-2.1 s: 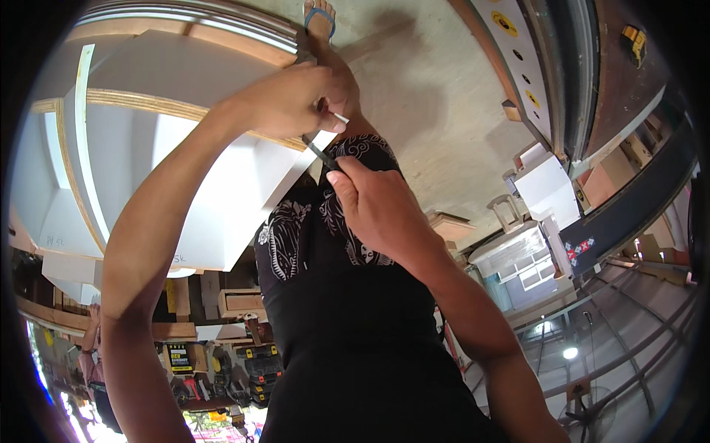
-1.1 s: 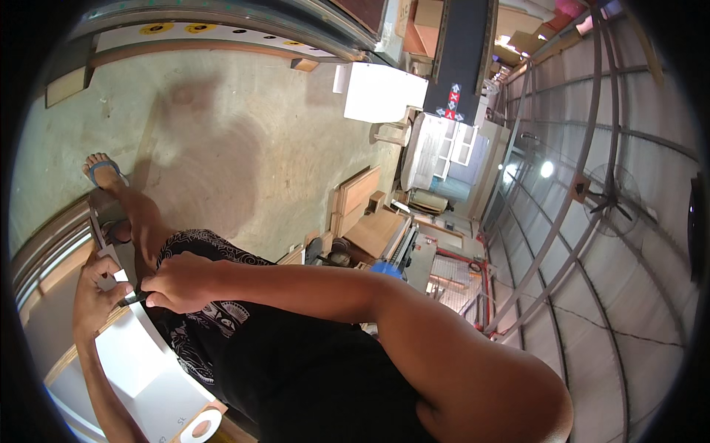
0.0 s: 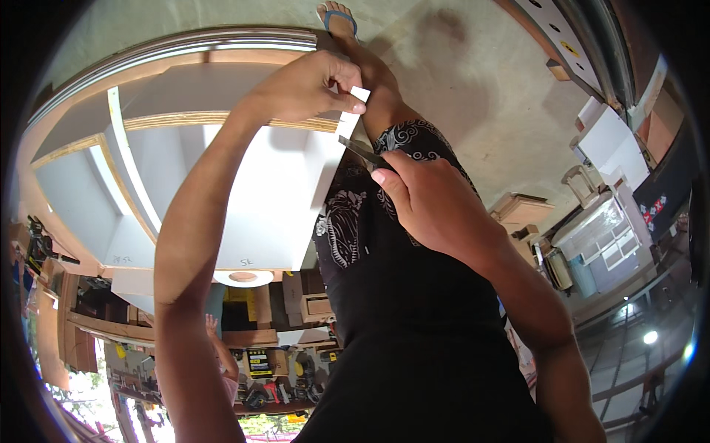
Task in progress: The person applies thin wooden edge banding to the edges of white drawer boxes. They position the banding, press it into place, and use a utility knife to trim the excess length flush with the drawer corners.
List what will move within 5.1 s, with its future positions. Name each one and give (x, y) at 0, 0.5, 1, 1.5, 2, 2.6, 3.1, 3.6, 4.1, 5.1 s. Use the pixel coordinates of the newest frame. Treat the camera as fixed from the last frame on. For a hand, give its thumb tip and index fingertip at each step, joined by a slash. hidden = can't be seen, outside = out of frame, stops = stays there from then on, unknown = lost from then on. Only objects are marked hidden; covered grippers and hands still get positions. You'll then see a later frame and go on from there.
black utility knife: (376, 161) (363, 142) (364, 135) (363, 134) (360, 132) (400, 124) (362, 139) (351, 142) stops
short piece of white edge banding: (357, 102) (356, 103) (357, 102) (355, 103) (354, 101) (293, 39) (216, 96) (258, 71) (308, 59) (337, 64)
left hand: (362, 108)/(343, 99) (361, 105)/(346, 98) (361, 103)/(341, 96) (361, 104)/(348, 96) (357, 98)/(349, 90) (314, 83)/(283, 46) (293, 128)/(218, 99) (322, 132)/(274, 62) (321, 132)/(310, 45) (333, 129)/(336, 51)
right hand: (381, 171)/(392, 173) (369, 155)/(383, 162) (369, 146)/(385, 157) (369, 144)/(385, 156) (369, 139)/(384, 150) (403, 138)/(413, 144) (370, 151)/(381, 160) (359, 153)/(371, 159) stops

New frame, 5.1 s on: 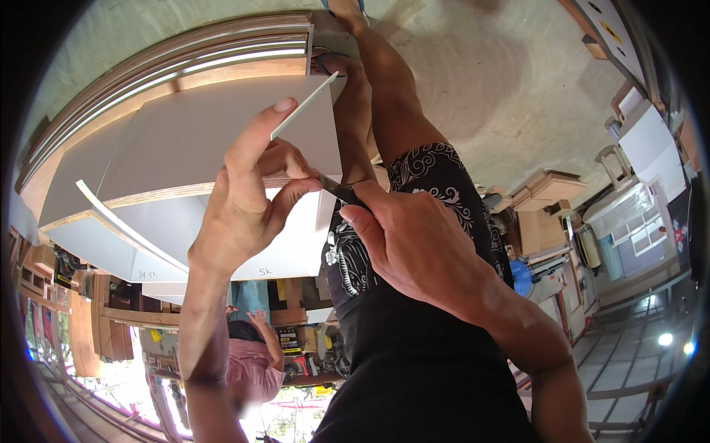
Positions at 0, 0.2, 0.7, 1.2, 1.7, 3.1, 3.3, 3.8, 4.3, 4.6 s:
black utility knife: (345, 194) (345, 191) (349, 187) (348, 194) (352, 188) (420, 174) (369, 199) (350, 194) stops
short piece of white edge banding: (304, 105) (313, 108) (335, 111) (319, 110) (340, 108) (226, 83) (185, 89) (295, 70) (326, 90) (319, 88)
left hand: (317, 181)/(289, 100) (318, 179)/(296, 101) (318, 177)/(310, 95) (317, 184)/(299, 97) (318, 174)/(316, 95) (306, 182)/(231, 99) (280, 171)/(198, 101) (319, 181)/(271, 83) (324, 179)/(309, 87) (323, 178)/(306, 86)
right hand: (349, 212)/(369, 213) (351, 208)/(370, 211) (357, 206)/(376, 203) (357, 214)/(374, 213) (359, 205)/(380, 209) (414, 189)/(421, 185) (377, 219)/(384, 203) (363, 214)/(371, 200) (363, 213)/(383, 216) (364, 215)/(376, 202)

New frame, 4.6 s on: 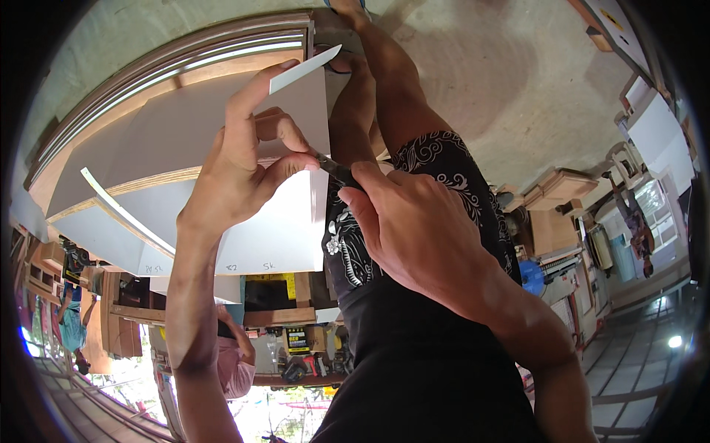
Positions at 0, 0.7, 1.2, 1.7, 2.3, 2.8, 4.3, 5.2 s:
black utility knife: (341, 173) (341, 172) (345, 171) (343, 174) (343, 168) (343, 169) (390, 129) (454, 133)
short piece of white edge banding: (305, 69) (314, 75) (326, 79) (315, 76) (320, 74) (319, 71) (197, 71) (236, 170)
left hand: (315, 160)/(289, 66) (315, 159)/(295, 71) (314, 161)/(305, 72) (315, 160)/(295, 74) (314, 160)/(294, 69) (315, 158)/(295, 68) (294, 156)/(205, 77) (335, 135)/(234, 187)
right hand: (355, 196)/(368, 184) (351, 192)/(370, 192) (357, 194)/(372, 184) (356, 194)/(377, 198) (357, 191)/(371, 186) (357, 190)/(371, 187) (392, 136)/(398, 138) (455, 138)/(438, 143)

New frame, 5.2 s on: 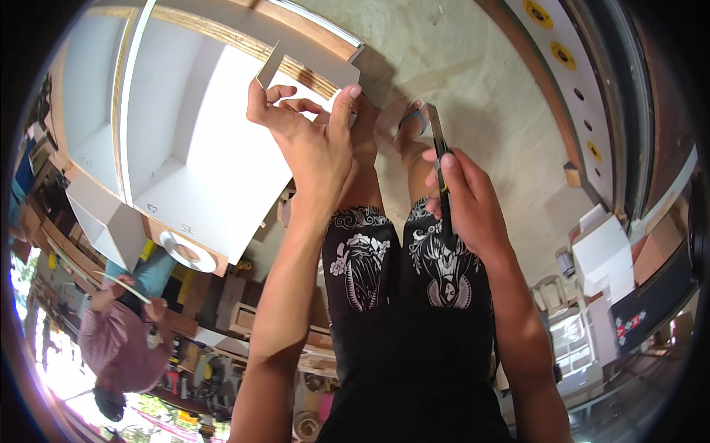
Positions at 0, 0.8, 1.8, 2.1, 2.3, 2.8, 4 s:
black utility knife: (442, 153) (421, 181) (403, 232) (432, 243) (480, 222) (467, 229) (368, 119)
short piece of white edge banding: (270, 65) (249, 67) (284, 149) (294, 176) (363, 195) (423, 225) hidden
left hand: (358, 97)/(253, 78) (310, 101)/(238, 80) (368, 204)/(297, 160) (351, 211)/(303, 183) (358, 212)/(357, 193) (396, 224)/(401, 215) (257, 107)/(259, 111)
right hand: (443, 154)/(422, 161) (419, 183)/(410, 183) (389, 261)/(384, 233) (420, 261)/(416, 240) (462, 231)/(462, 219) (436, 233)/(444, 236) (331, 120)/(331, 101)

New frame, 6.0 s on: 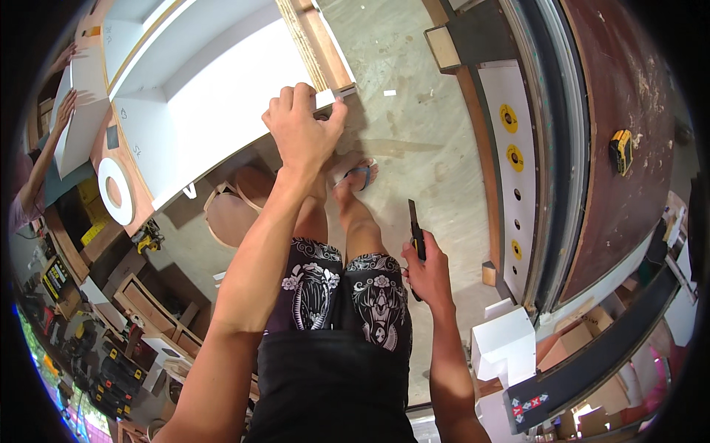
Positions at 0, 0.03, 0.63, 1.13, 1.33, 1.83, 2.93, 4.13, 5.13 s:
black utility knife: (417, 237) (417, 237) (416, 241) (404, 248) (414, 246) (435, 269) (555, 147) outside outside
left hand: (337, 103)/(314, 97) (337, 103)/(315, 97) (326, 108)/(309, 95) (314, 110)/(309, 111) (309, 117)/(308, 118) (253, 182)/(258, 188) (305, 96)/(281, 104) outside outside
right hand: (406, 244)/(411, 235) (406, 245)/(410, 236) (405, 250)/(410, 240) (391, 254)/(403, 238) (405, 260)/(416, 249) (421, 291)/(422, 278) (549, 151)/(555, 154) outside/(362, 17) outside

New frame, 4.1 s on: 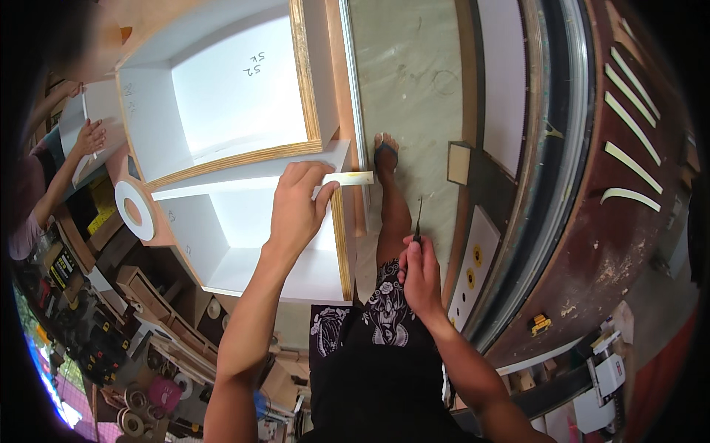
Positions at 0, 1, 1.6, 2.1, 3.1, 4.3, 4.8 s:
black utility knife: (417, 234) (408, 223) (347, 145) (348, 142) (319, 87) (248, 70) (320, 192)
left hand: (333, 184)/(329, 170) (333, 186)/(332, 172) (378, 305)/(367, 293) (396, 235)/(389, 230) (354, 148)/(361, 144) (358, 175)/(354, 179) (353, 181)/(357, 168)
right hand: (409, 244)/(401, 243) (386, 221)/(395, 213) (343, 166)/(355, 149) (349, 161)/(355, 143) (329, 92)/(353, 83) (280, 77)/(280, 72) (331, 189)/(315, 176)

